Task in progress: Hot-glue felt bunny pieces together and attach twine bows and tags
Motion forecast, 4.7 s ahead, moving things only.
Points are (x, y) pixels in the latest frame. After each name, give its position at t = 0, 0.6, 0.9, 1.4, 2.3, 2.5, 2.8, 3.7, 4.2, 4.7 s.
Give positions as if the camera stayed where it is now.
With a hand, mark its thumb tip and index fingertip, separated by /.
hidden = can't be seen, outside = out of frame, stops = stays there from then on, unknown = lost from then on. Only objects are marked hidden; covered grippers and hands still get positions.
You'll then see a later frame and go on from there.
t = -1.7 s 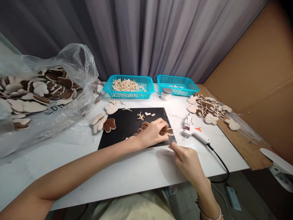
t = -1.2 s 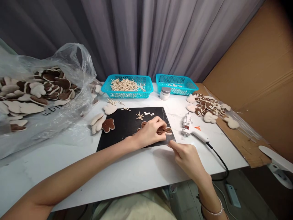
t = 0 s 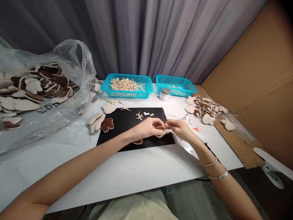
brown and cream felt bunny: (162, 130) (166, 127) (166, 128) (166, 128) (166, 125) (164, 125) (163, 125) (164, 124) (164, 125) (159, 128)
left hand: (166, 134)/(164, 130) (170, 128)/(169, 125) (169, 131)/(168, 127) (169, 133)/(168, 129) (169, 125)/(168, 123) (169, 126)/(166, 124) (168, 127)/(165, 124) (168, 122)/(167, 123) (169, 127)/(165, 125) (163, 127)/(159, 125)
right hand: (170, 128)/(168, 131) (173, 132)/(172, 132) (178, 140)/(173, 146) (184, 133)/(176, 136) (178, 131)/(172, 134) (173, 129)/(169, 129) (173, 119)/(169, 125) (175, 128)/(169, 129) (171, 120)/(169, 128) (163, 118)/(161, 121)

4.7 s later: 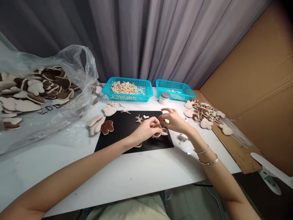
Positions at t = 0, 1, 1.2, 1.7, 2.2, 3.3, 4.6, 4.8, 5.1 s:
brown and cream felt bunny: (158, 131) (155, 119) (157, 118) (160, 118) (199, 185) (125, 137) stops
brown and cream felt bunny: (107, 127) (107, 127) (107, 127) (107, 127) (107, 127) (109, 129) (148, 150) stops
left hand: (163, 130)/(159, 128) (161, 112)/(159, 117) (160, 109)/(160, 116) (163, 113)/(161, 115) (189, 161)/(188, 165) (104, 130)/(113, 125) (153, 155)/(156, 147) (149, 158)/(151, 159) (150, 154)/(150, 150)
right hand: (162, 121)/(161, 124) (164, 117)/(158, 120) (163, 116)/(156, 118) (152, 97)/(151, 106) (156, 100)/(157, 109) (210, 111)/(206, 115) (157, 147)/(152, 153) (158, 148)/(155, 156) (158, 148)/(156, 157)

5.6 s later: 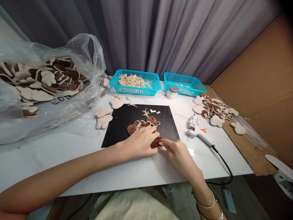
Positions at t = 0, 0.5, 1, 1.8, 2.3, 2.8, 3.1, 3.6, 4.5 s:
brown and cream felt bunny: (157, 142) (157, 141) (172, 130) (170, 128) (171, 123) (170, 128) (169, 125) (169, 123) (169, 126)
thin white thread: (164, 123) (166, 124) (172, 120) hidden hidden hidden hidden hidden hidden
left hand: (157, 145)/(155, 144) (156, 141)/(156, 145) (172, 134)/(172, 134) (169, 134)/(172, 133) (171, 124)/(173, 125) (171, 131)/(174, 130) (172, 130)/(174, 128) (174, 122)/(173, 122) (172, 129)/(172, 124)
right hand: (166, 144)/(160, 148) (167, 143)/(162, 146) (177, 147)/(173, 150) (181, 126)/(174, 129) (177, 131)/(173, 135) (186, 136)/(178, 137) (180, 125)/(178, 129) (175, 127)/(173, 133) (179, 120)/(175, 125)

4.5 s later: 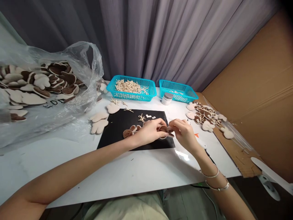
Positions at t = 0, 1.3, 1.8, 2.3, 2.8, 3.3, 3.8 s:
brown and cream felt bunny: (164, 131) (163, 132) (163, 133) (157, 124) (157, 120) (160, 115) (163, 120)
left hand: (167, 135)/(167, 130) (169, 130)/(165, 130) (167, 132)/(164, 130) (161, 121)/(156, 120) (163, 114)/(160, 118) (165, 108)/(166, 112) (167, 116)/(166, 117)
right hand: (174, 126)/(170, 130) (171, 125)/(168, 130) (168, 123)/(162, 124) (163, 119)/(165, 125) (167, 121)/(163, 123) (167, 116)/(161, 117) (156, 95)/(153, 103)

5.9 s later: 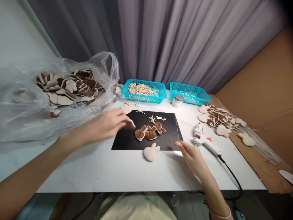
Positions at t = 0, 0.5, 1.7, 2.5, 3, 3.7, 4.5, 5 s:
brown and cream felt bunny: (129, 125) (160, 148) (170, 145) (178, 135) (178, 136) (178, 131) stops
left hand: (127, 126)/(133, 129) (161, 144)/(167, 149) (169, 149)/(168, 149) (176, 139)/(177, 139) (180, 140)/(179, 139) (180, 134)/(181, 132) (181, 134)/(181, 133) (179, 136)/(181, 134)
right hand: (177, 143)/(173, 148) (183, 143)/(176, 143) (175, 145)/(174, 156) (186, 154)/(183, 160) (191, 153)/(182, 154) (184, 131)/(182, 134) (193, 136)/(186, 138) (192, 131)/(184, 134)

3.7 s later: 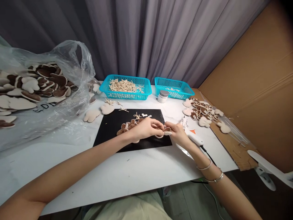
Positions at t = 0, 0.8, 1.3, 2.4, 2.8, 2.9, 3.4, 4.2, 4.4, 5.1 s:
brown and cream felt bunny: (161, 131) (160, 128) (161, 130) (163, 130) (161, 130) (161, 129) (158, 134) (155, 145) (155, 145) (157, 146)
left hand: (163, 133)/(165, 132) (165, 133)/(165, 132) (162, 135)/(165, 133) (166, 137)/(165, 131) (165, 132)/(162, 127) (164, 132)/(162, 126) (163, 137)/(162, 131) (156, 150)/(158, 145) (157, 149)/(157, 145) (155, 148)/(156, 149)
right hand: (168, 129)/(167, 132) (177, 134)/(170, 137) (176, 129)/(169, 132) (177, 131)/(170, 135) (172, 139)/(171, 143) (175, 138)/(170, 141) (174, 135)/(167, 139) (168, 148)/(159, 147) (169, 150)/(159, 149) (177, 150)/(168, 151)

